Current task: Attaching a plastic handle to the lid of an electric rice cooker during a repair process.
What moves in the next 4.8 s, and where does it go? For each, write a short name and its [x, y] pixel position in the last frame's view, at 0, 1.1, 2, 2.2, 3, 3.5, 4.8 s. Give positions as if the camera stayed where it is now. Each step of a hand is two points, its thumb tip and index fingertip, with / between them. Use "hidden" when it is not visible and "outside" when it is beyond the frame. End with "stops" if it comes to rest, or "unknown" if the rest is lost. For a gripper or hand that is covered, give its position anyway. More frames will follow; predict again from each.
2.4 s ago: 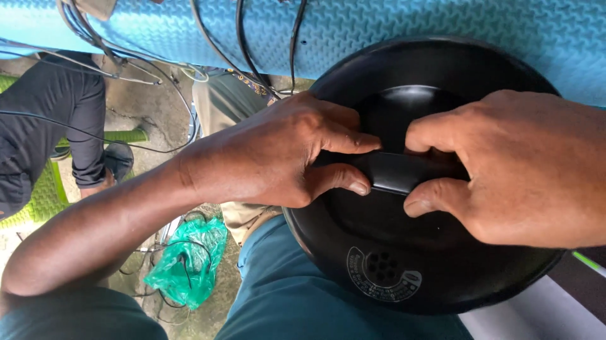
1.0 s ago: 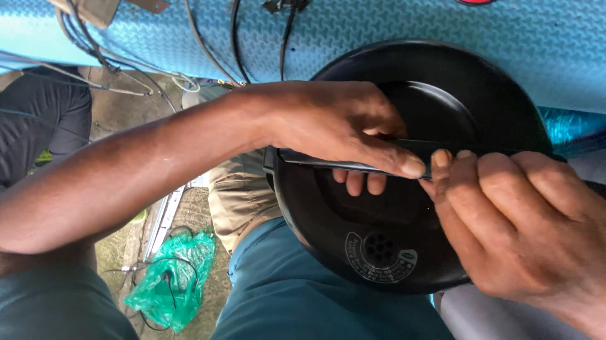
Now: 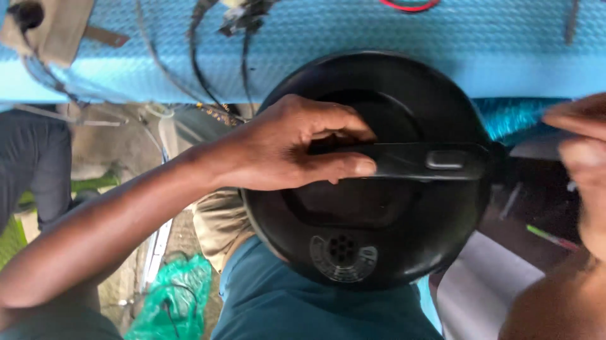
black rice cooker with lid handle: [367, 170] [422, 174] [407, 165] [400, 164] [396, 162] [403, 156] [398, 160]
left hand: [370, 169]/[375, 156] [464, 188]/[488, 137] [456, 193]/[474, 132] [449, 190]/[463, 138] [446, 184]/[463, 136] [443, 160]/[476, 153] [437, 184]/[498, 150]
right hand: [567, 140]/[542, 122] [543, 172]/[500, 152] [499, 181]/[484, 160] [511, 181]/[481, 159] [499, 199]/[486, 168] [498, 196]/[472, 170] [503, 196]/[488, 172]

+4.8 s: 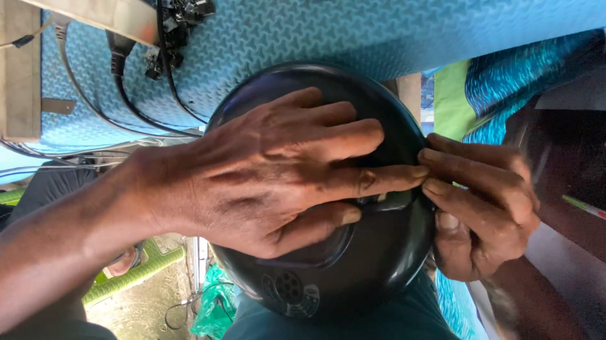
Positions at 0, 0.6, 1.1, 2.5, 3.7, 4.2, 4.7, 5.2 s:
black rice cooker with lid handle: [317, 192] [310, 199] [301, 195] [292, 201] [291, 199] [285, 204] [291, 196] [283, 216]
left hand: [359, 217]/[420, 170] [352, 224]/[332, 177] [317, 197]/[309, 161] [277, 227]/[287, 234] [257, 222]/[243, 224] [263, 222]/[245, 221] [276, 217]/[246, 217] [265, 234]/[265, 189]
right hand: [450, 215]/[433, 184] [365, 206]/[364, 165] [369, 207]/[361, 165] [344, 218]/[349, 181] [339, 213]/[331, 165] [308, 220]/[313, 200] [317, 214]/[320, 190] [307, 183]/[290, 170]

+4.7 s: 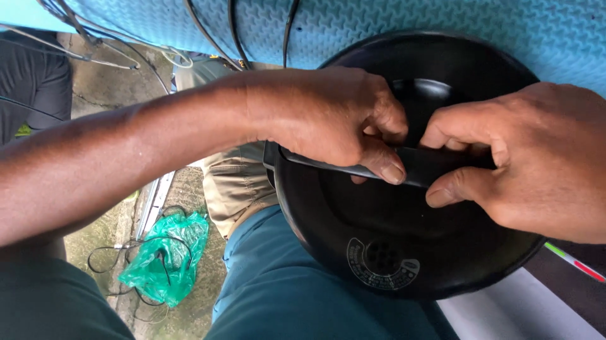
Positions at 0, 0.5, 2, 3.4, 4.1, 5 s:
black rice cooker with lid handle: [415, 165] [437, 180] [466, 195] [426, 183] [503, 200] [472, 186]
left hand: [399, 180]/[364, 171] [421, 192]/[442, 147] [547, 192]/[471, 211] [523, 187]/[506, 178] [520, 193]/[547, 170] [539, 170]/[484, 189]
right hand: [429, 191]/[434, 170] [476, 156]/[448, 139] outside/[590, 133] [553, 156]/[499, 132] [571, 164]/[550, 134] [515, 181]/[506, 174]

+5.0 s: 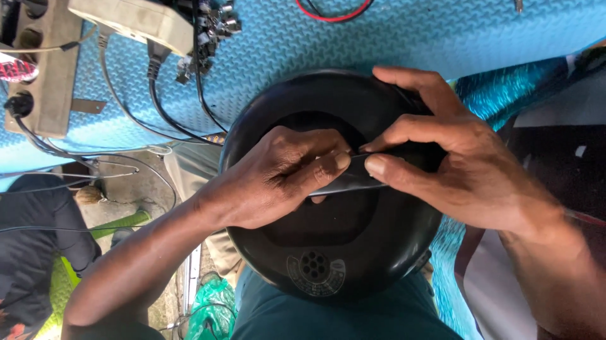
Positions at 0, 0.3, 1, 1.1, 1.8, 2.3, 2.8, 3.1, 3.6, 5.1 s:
left hand: [346, 158]/[340, 184] [348, 159]/[337, 187] [383, 169]/[331, 195] [383, 167]/[336, 194] [392, 172]/[327, 191] [378, 172]/[313, 182] [369, 162]/[324, 191] [336, 189]/[312, 177] [330, 205]/[312, 162] [381, 173]/[327, 208]
right hand: [374, 167]/[370, 163] [437, 112]/[393, 93] [447, 102]/[390, 86] [451, 101]/[388, 86] [420, 119]/[389, 85] [418, 122]/[385, 89] [424, 119]/[390, 86] [421, 117]/[388, 87] [421, 119]/[389, 87] [425, 120]/[386, 91]

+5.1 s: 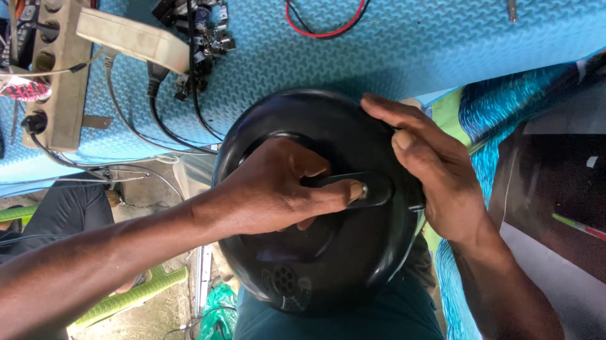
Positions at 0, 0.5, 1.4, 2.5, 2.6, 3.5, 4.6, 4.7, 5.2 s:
black rice cooker with lid handle: [317, 201] [324, 195] [268, 214] [265, 212] [265, 214] [272, 207] [263, 205] [262, 204] [251, 199]
left hand: [361, 189]/[307, 223] [338, 193]/[304, 216] [240, 230]/[238, 183] [241, 235]/[218, 179] [240, 232]/[217, 179] [239, 231]/[219, 176] [276, 218]/[260, 178] [273, 220]/[258, 180] [264, 222]/[252, 179]
right hand: [404, 136]/[369, 105] [447, 128]/[390, 92] [402, 151]/[390, 138] [386, 156]/[361, 133] [388, 150]/[365, 131] [407, 155]/[386, 126] outside outside unknown

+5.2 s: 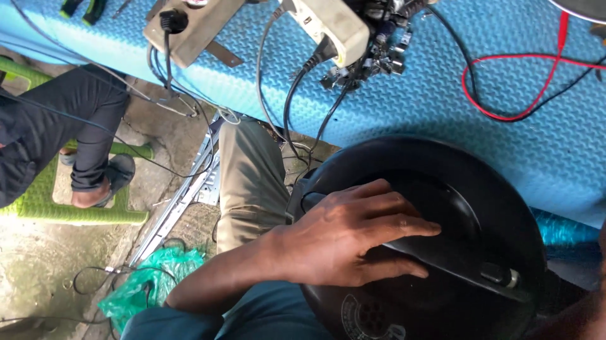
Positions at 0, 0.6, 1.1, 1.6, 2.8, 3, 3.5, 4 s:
black rice cooker with lid handle: [421, 247] [439, 253] [456, 260] [456, 264] [466, 276] [470, 279] [491, 294] [469, 278]
metal screwdriver shaft: hidden outside outside outside [587, 317] [600, 325] [575, 317] [559, 310]
left hand: [425, 277]/[439, 233] [436, 275]/[454, 231] [452, 283]/[480, 240] [452, 287]/[480, 241] [480, 297]/[497, 254] [480, 301]/[507, 253] [532, 327]/[546, 278] [528, 320]/[530, 268]

